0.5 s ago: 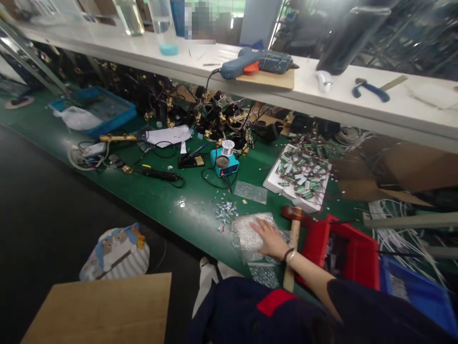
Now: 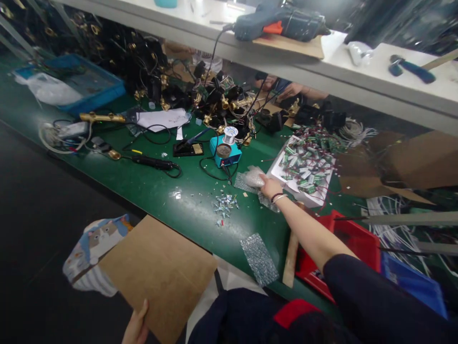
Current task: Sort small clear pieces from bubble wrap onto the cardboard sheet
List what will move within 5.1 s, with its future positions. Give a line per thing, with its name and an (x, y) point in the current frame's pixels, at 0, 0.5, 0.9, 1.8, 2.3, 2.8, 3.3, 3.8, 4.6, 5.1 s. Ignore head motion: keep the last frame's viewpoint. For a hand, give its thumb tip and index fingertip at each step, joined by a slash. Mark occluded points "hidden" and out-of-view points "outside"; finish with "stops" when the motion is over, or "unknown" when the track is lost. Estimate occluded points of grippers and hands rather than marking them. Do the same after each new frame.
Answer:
brown cardboard sheet: (159, 275) (181, 267) stops
large crumpled bubble wrap: (258, 184) (216, 210) (180, 229) (173, 192) (146, 208) (145, 257) (202, 200) (188, 210) stops
small bubble wrap rectangle: (243, 183) (215, 212) (213, 246) (194, 233) (189, 256) (192, 265) (195, 271) stops
pile of small clear bluish pieces: (225, 206) (212, 220) (185, 246) (180, 256) (179, 254) (179, 261) (177, 248) stops
left hand: (150, 300)/(149, 293) (170, 284)/(169, 279) (170, 285)/(170, 280) (162, 283)/(163, 278) (161, 282)/(163, 276) (162, 279)/(163, 274) (162, 279)/(163, 273) (166, 279)/(166, 275) (166, 279)/(168, 276) (162, 280)/(167, 276)
right hand: (264, 186)/(262, 174) (235, 214)/(228, 202) (213, 228)/(205, 210) (202, 186)/(198, 177) (192, 201)/(182, 191) (178, 237)/(171, 231) (217, 207)/(221, 183) (181, 197)/(183, 191) (182, 204)/(186, 205) (180, 211)/(179, 210)

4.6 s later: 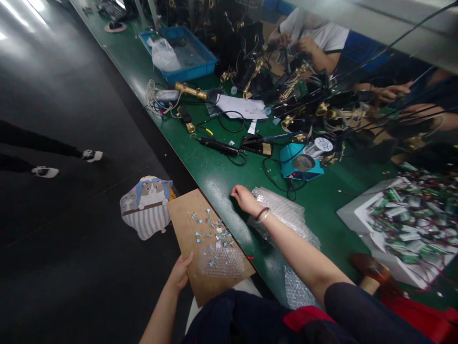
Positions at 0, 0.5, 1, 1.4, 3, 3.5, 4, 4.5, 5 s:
brown cardboard sheet: (210, 246) (209, 248) (204, 237) (204, 238) hidden hidden (196, 237) stops
large crumpled bubble wrap: (282, 216) (282, 216) (282, 216) (282, 216) (327, 256) (336, 235) (344, 216) (294, 185) (264, 189)
small bubble wrap rectangle: (220, 261) (220, 259) (219, 255) (218, 258) hidden hidden (203, 251) stops
small bubble wrap rectangle: (299, 290) (299, 290) hidden hidden (278, 247) (289, 238) (301, 228) (267, 200) (249, 207)
pile of small clear bluish pieces: (213, 232) (212, 230) (211, 230) (210, 229) hidden hidden (202, 222) stops
left hand: (196, 252)/(194, 249) (193, 251)/(193, 248) (189, 249)/(188, 244) (188, 247)/(188, 246) unknown
right hand: (231, 194)/(232, 195) (230, 200)/(226, 197) (230, 152)/(231, 156) (238, 157)/(236, 159) (285, 250)/(291, 234) unknown

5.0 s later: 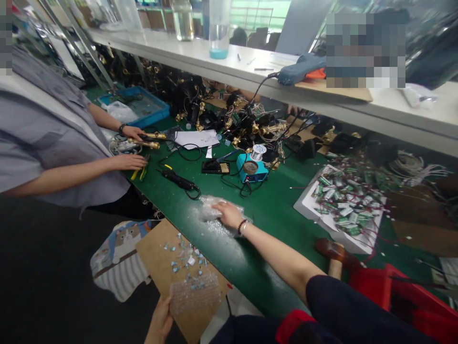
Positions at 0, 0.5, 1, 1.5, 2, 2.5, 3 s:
brown cardboard sheet: (183, 277) (186, 276) (188, 277) (188, 270) (183, 274) (182, 282) (176, 331)
large crumpled bubble wrap: (217, 210) (216, 206) (253, 217) (214, 211) (203, 238) (276, 265) outside
small bubble wrap rectangle: (195, 293) (198, 291) (199, 292) (198, 291) (195, 294) (191, 314) outside
small bubble wrap rectangle: (218, 228) (214, 227) (247, 242) (210, 229) (236, 262) (276, 313) outside
pile of small clear bluish pieces: (186, 258) (187, 255) (190, 256) (189, 255) (185, 259) (181, 269) (177, 318)
left hand: (176, 290)/(174, 282) (178, 289)/(176, 282) (178, 283)/(178, 279) (177, 283)/(178, 277) (174, 281)/(175, 275) (169, 301)/(169, 295) outside
right hand: (224, 215)/(216, 203) (219, 213)/(212, 202) (253, 231)/(250, 215) (217, 217)/(209, 206) (212, 254)/(204, 237) (277, 281)/(284, 252) outside

